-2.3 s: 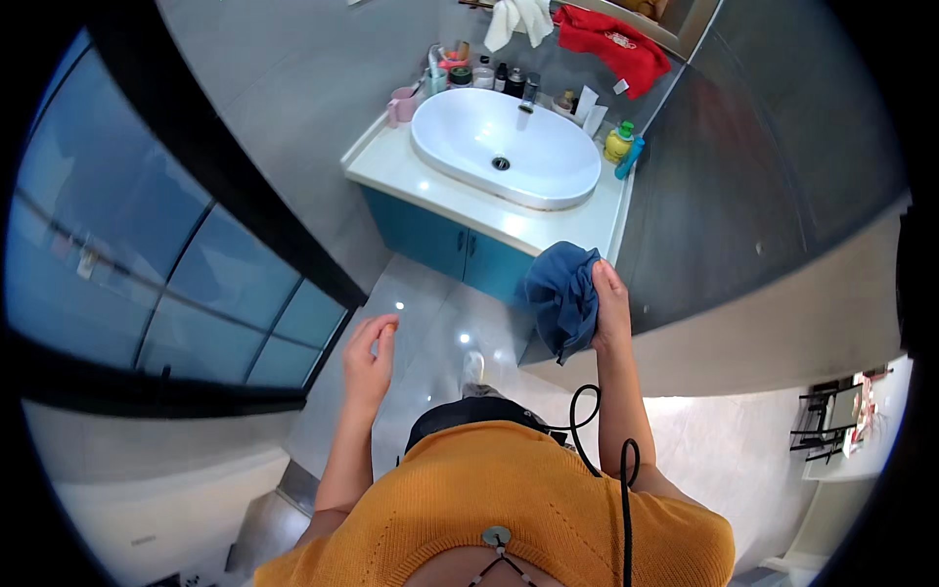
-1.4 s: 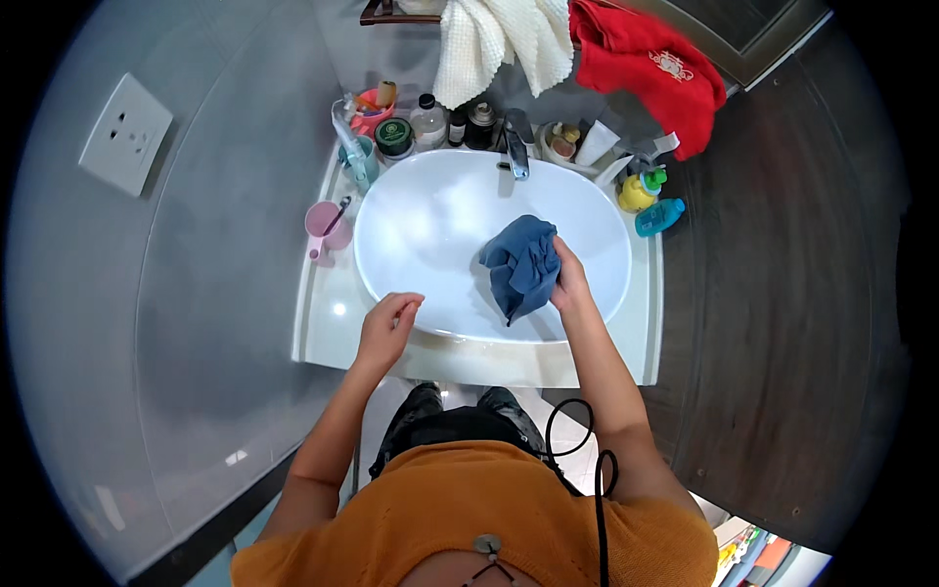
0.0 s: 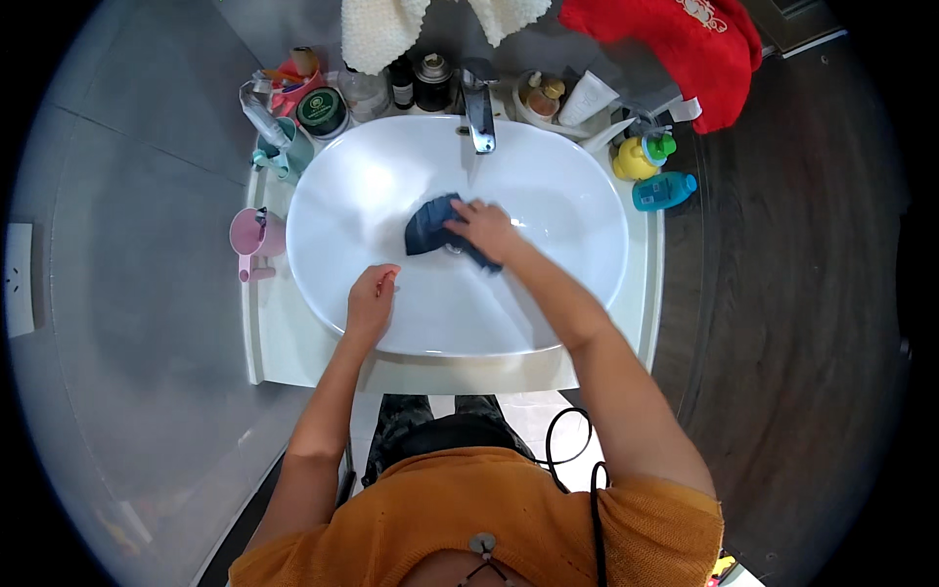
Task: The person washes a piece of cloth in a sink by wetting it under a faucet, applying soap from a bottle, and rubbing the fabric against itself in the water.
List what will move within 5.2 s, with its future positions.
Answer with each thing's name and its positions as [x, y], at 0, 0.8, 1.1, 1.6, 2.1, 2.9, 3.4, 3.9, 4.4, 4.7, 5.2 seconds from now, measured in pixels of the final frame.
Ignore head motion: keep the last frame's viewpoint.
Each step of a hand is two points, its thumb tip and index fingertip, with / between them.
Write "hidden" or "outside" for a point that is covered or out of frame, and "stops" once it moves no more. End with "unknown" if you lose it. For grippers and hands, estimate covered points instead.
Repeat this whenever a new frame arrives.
dark blue cloth: [440, 227] [446, 294] [341, 222] [535, 204] [421, 204] [440, 276] [446, 270] [461, 259] [468, 200] [492, 191] [471, 187]
left hand: [391, 278]/[396, 270] [355, 279]/[361, 269] [330, 279]/[334, 268] [337, 275]/[342, 265] [326, 269]/[330, 259] [327, 269]/[332, 257] [331, 268]/[336, 260] [353, 260]/[357, 253] [415, 199]/[425, 203] [445, 163]/[451, 168] [442, 140]/[447, 141]
right hand: [469, 234]/[451, 227] [474, 311]/[448, 293] [372, 226]/[343, 224] [558, 228]/[546, 200] [413, 180]/[410, 157] [450, 255]/[471, 239] [457, 242]/[459, 242] [488, 232]/[490, 225] [519, 165]/[496, 171] [563, 173]/[550, 168] [509, 191]/[522, 163]

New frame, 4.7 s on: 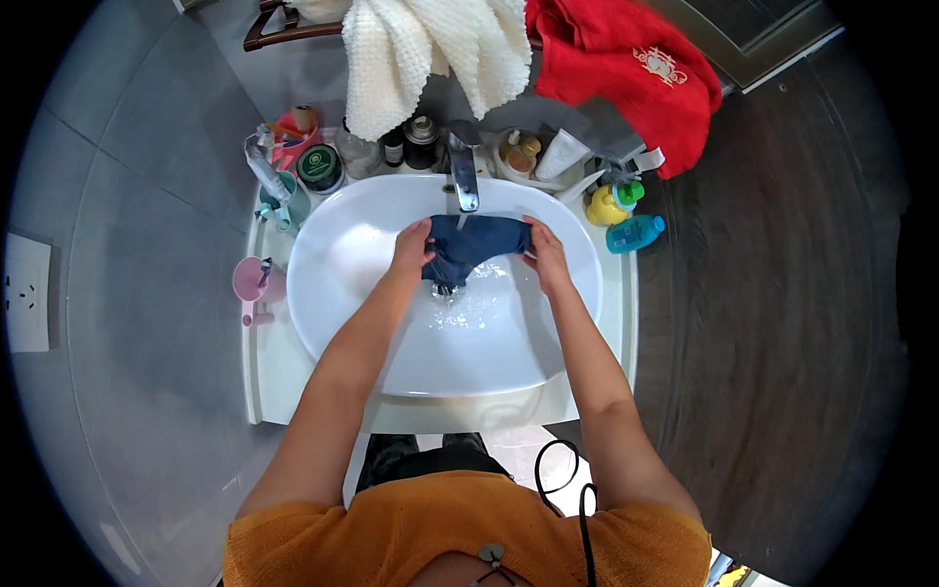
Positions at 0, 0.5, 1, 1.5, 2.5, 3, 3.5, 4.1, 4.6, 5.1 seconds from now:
dark blue cloth: [472, 244] [453, 240] [466, 229] [467, 241] [457, 245] [451, 260] [389, 270] [442, 248] [449, 264] [445, 277]
left hand: [429, 218]/[435, 222] [426, 196]/[431, 197] [420, 216]/[425, 214] [453, 201]/[465, 206] [408, 240]/[404, 232] [421, 243]/[423, 245] [388, 240]/[404, 251] [382, 232]/[391, 242] [373, 203]/[384, 210] [406, 321]/[401, 311]
right hand: [537, 224]/[526, 220] [488, 242]/[500, 215] [488, 225]/[490, 211] [468, 234]/[477, 221] [504, 269]/[497, 249] [469, 266]/[482, 248] [384, 278]/[399, 272] [491, 242]/[492, 236] [498, 228]/[501, 208] [493, 316]/[495, 307]

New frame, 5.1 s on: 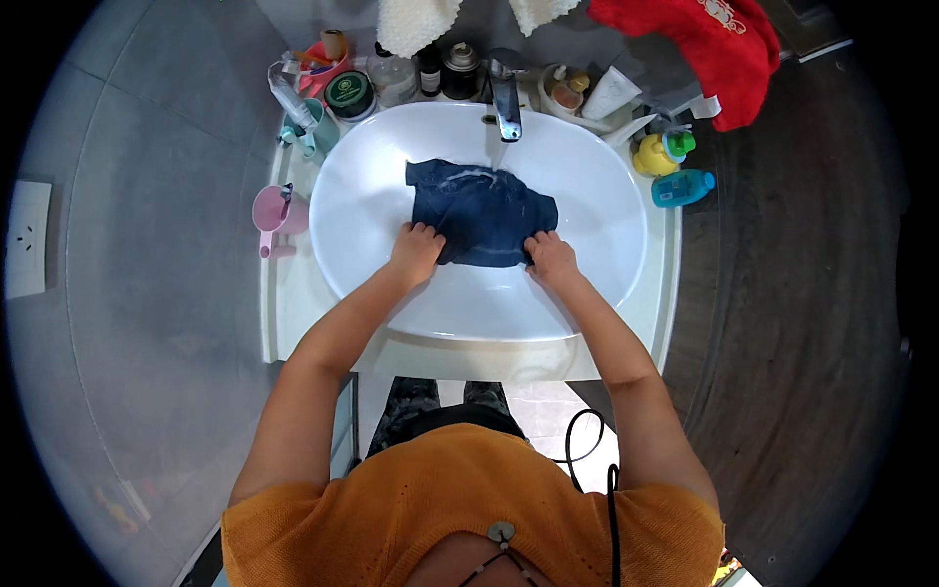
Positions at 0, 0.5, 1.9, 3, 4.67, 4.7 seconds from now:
dark blue cloth: [481, 214] [495, 219] [433, 223] [530, 166] [543, 160] [539, 158]
left hand: [437, 259]/[433, 248] [377, 172]/[376, 170] [404, 179]/[405, 178] [518, 170]/[513, 152] [495, 163]/[489, 146] [490, 162]/[484, 144]
right hand: [530, 260]/[532, 250] [579, 206]/[572, 204] [402, 254]/[409, 229] [553, 172]/[530, 151] [558, 136]/[557, 126] [555, 136]/[551, 126]

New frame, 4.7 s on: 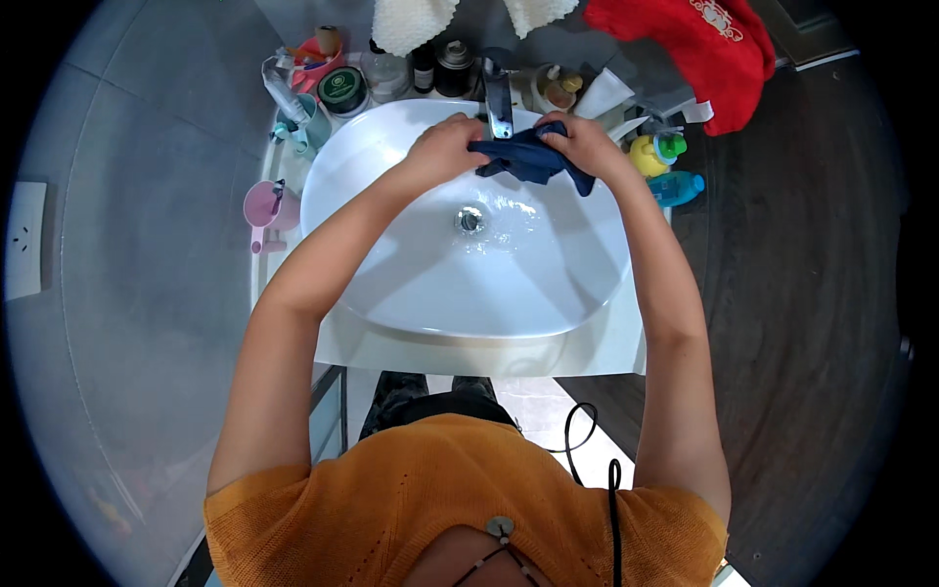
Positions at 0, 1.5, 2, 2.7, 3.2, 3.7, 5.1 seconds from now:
dark blue cloth: [530, 157] [483, 157] [502, 169] [497, 177] [496, 181] [492, 174] [418, 220]
left hand: [481, 160]/[476, 143] [459, 125]/[481, 127] [465, 157]/[481, 163] [471, 148]/[488, 148] [485, 160]/[495, 167] [471, 156]/[476, 164] [425, 176]/[438, 182]
right hand: [546, 136]/[543, 126] [487, 183]/[494, 159] [518, 159]/[516, 141] [510, 170]/[519, 166] [510, 146]/[510, 151] [505, 160]/[513, 153] [406, 248]/[412, 231]

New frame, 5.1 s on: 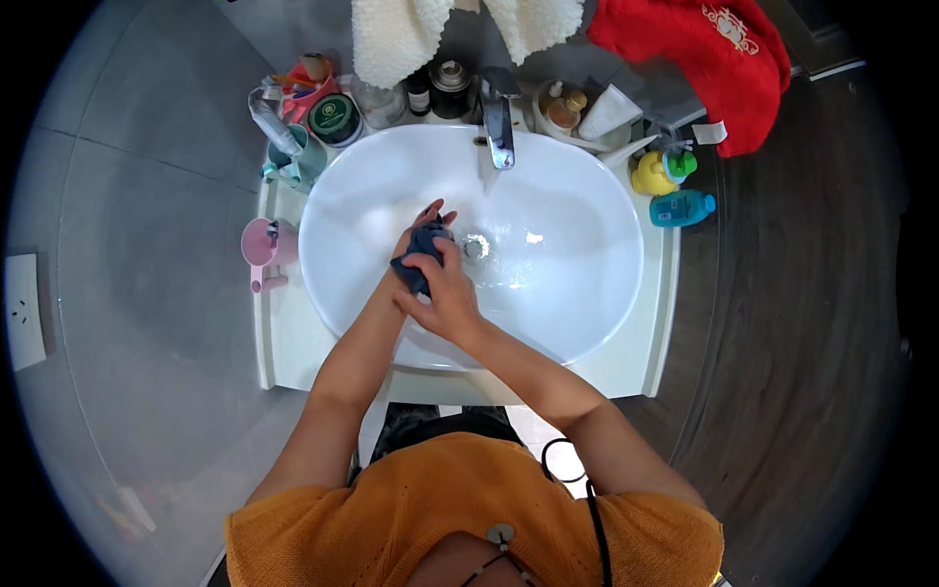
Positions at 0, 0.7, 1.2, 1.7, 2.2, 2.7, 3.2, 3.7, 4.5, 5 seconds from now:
dark blue cloth: [421, 254] [478, 231] [477, 218] [479, 232] [477, 247] [470, 261] [431, 257] [451, 254] [490, 246] [450, 269]
left hand: [427, 206]/[441, 211] [424, 183]/[429, 206] [414, 203]/[404, 198] [404, 211]/[403, 205] [405, 211]/[401, 194] [413, 246]/[412, 235] [431, 224]/[444, 222] [436, 237]/[450, 238] [416, 230]/[421, 231] [438, 230]/[448, 229]
right hand: [409, 286]/[414, 268] [506, 231]/[507, 213] [524, 237]/[531, 228] [554, 240]/[558, 234] [543, 227]/[544, 204] [504, 268]/[499, 257] [418, 299]/[413, 274] [449, 228]/[456, 224] [511, 251]/[524, 240] [450, 264]/[454, 243]

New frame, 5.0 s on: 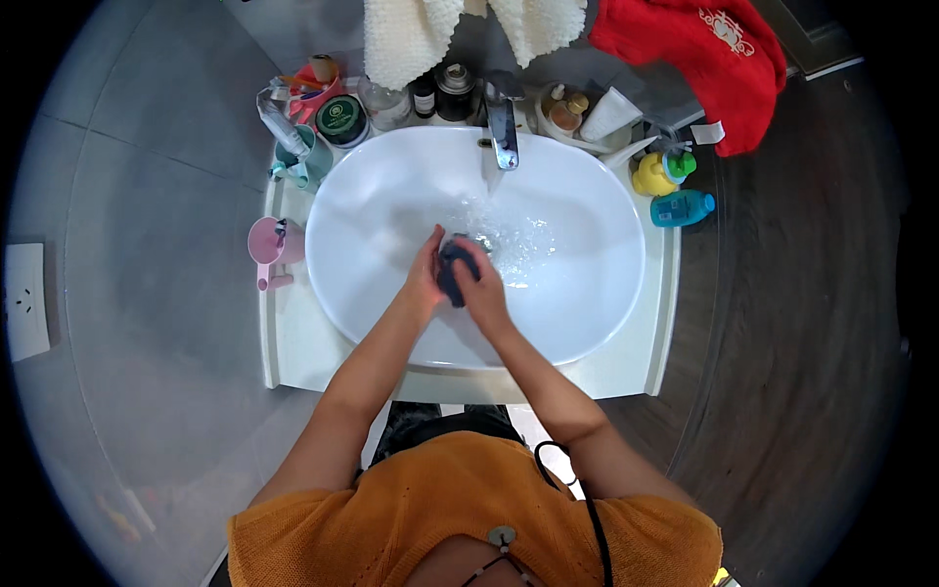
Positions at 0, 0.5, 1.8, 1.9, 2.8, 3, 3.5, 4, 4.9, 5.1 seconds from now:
dark blue cloth: [455, 269] [483, 275] [498, 203] [499, 195] [505, 203] [497, 197] [492, 202] [483, 245] [555, 252] [556, 249]
left hand: [442, 230]/[452, 229] [470, 251]/[481, 253] [466, 185]/[485, 181] [473, 180]/[479, 169] [492, 176]/[504, 185] [480, 166]/[490, 172] [459, 187]/[461, 186] [448, 224]/[452, 221] [526, 231]/[553, 231] [529, 234]/[552, 232]
right hand: [455, 263]/[459, 243] [497, 230]/[496, 234] [531, 195]/[517, 187] [544, 180]/[536, 173] [519, 174]/[517, 171] [489, 195]/[496, 186] [511, 214]/[517, 194] [515, 267]/[516, 249] [695, 180]/[689, 154] [689, 172]/[678, 151]

